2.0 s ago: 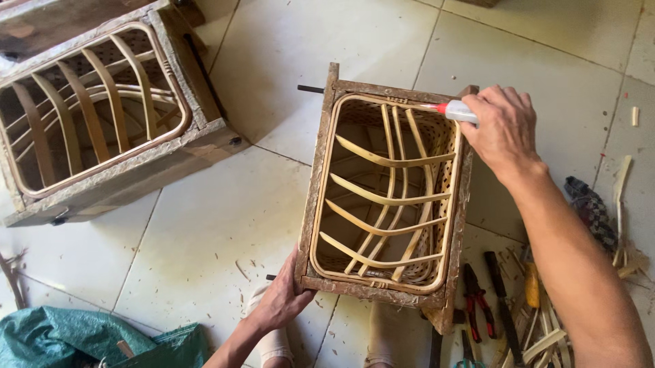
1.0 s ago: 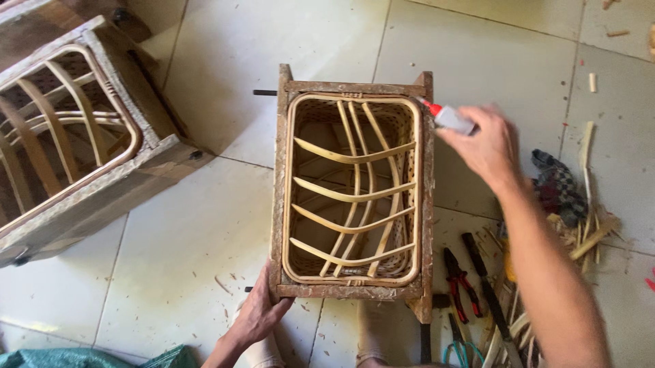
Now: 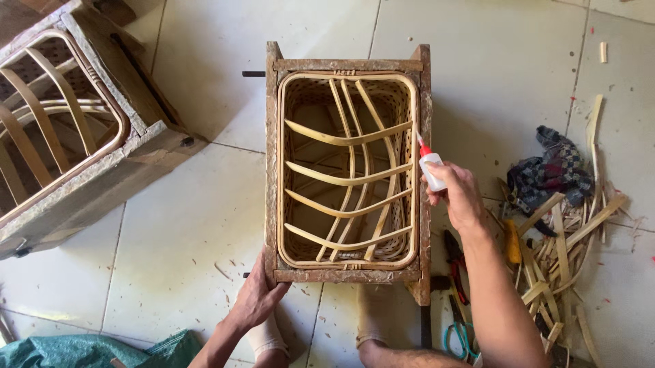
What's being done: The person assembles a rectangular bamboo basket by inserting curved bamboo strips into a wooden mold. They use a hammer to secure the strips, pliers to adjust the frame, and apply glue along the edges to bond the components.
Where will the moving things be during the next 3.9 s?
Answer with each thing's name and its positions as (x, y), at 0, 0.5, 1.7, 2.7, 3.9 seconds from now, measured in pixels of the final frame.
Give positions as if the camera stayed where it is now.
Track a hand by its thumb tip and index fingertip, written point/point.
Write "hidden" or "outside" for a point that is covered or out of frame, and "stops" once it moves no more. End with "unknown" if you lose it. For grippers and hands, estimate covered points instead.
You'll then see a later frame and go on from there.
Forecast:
white glue bottle with red nozzle: (432, 169) (430, 209) (441, 293) (442, 309) (392, 303)
wooden mold with bamboo basket: (348, 172) (350, 172) (350, 165) (362, 164) (365, 161)
left hand: (288, 281)/(274, 242) (291, 282)/(276, 242) (296, 280)/(280, 238) (279, 303)/(267, 317) (279, 302)/(267, 318)
right hand: (435, 168)/(426, 175) (434, 207)/(424, 210) (439, 281)/(429, 284) (443, 302)/(448, 276) (410, 295)/(406, 269)

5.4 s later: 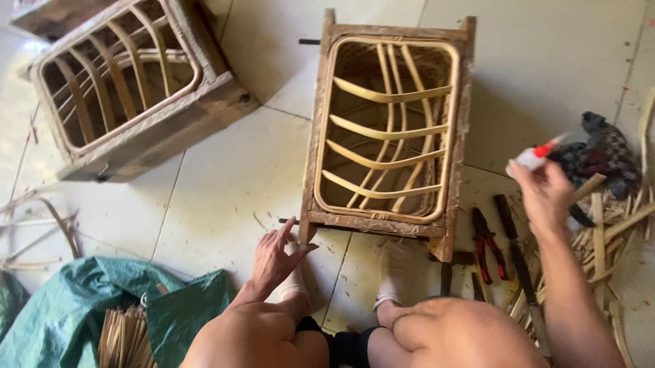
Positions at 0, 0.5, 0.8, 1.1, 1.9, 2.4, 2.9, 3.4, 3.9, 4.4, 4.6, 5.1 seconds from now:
white glue bottle with red nozzle: (533, 157) (523, 156) (520, 153) (520, 153) (520, 153) (520, 153) (520, 153) hidden hidden hidden hidden hidden
wooden mold with bamboo basket: (389, 131) (397, 127) (406, 107) (399, 105) (389, 114) (370, 136) (379, 168) (387, 129) (394, 128) (383, 127) (380, 126) (375, 129)
red-handled pliers: (486, 243) (486, 243) (486, 243) (486, 243) (486, 243) (486, 243) (494, 251) (504, 244) (362, 232) (294, 212) stops
left hand: (314, 248)/(297, 215) (300, 209)/(291, 194) (285, 185)/(261, 172) (321, 207)/(309, 203) (309, 194)/(292, 179) (309, 213)/(302, 202) (323, 235)/(316, 219) (328, 213)/(309, 189) (337, 210)/(312, 187) (334, 210)/(315, 189) stops
right hand: (517, 164)/(526, 156) (538, 141)/(517, 148) (503, 154)/(514, 141) (505, 47)/(508, 30) (503, 94)/(516, 115) (497, 267)/(508, 257) (492, 275)/(517, 257) (502, 238)/(517, 250) (426, 250)/(414, 225) (384, 220)/(387, 205) (381, 218)/(382, 200) (384, 220)/(395, 209)

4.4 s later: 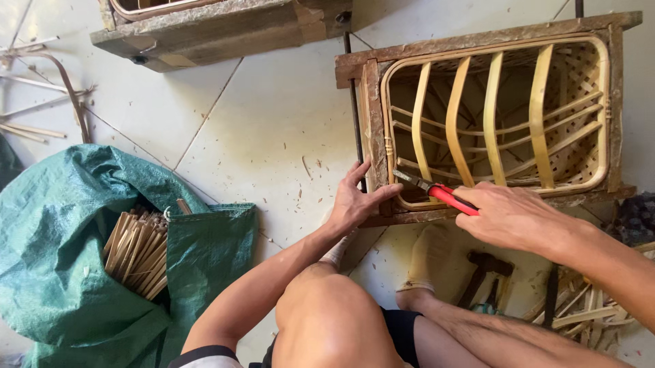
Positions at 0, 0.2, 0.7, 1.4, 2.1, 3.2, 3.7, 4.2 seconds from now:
red-handled pliers: (438, 191) (432, 191) (423, 189) (451, 119) (401, 84) (419, 73) (424, 91) (416, 102)
left hand: (398, 190)/(369, 159) (396, 188)/(368, 158) (394, 189)/(367, 158) (391, 152)/(365, 132) (390, 139)/(361, 126) (390, 100)/(362, 89) (387, 113)/(361, 94) (391, 147)/(368, 120)
right hand: (466, 219)/(462, 203) (461, 216)/(458, 196) (459, 218)/(470, 210) (499, 150)/(502, 151) (467, 107)/(482, 112) (449, 115)/(456, 129) (476, 120)/(473, 122) (476, 107)/(466, 115)

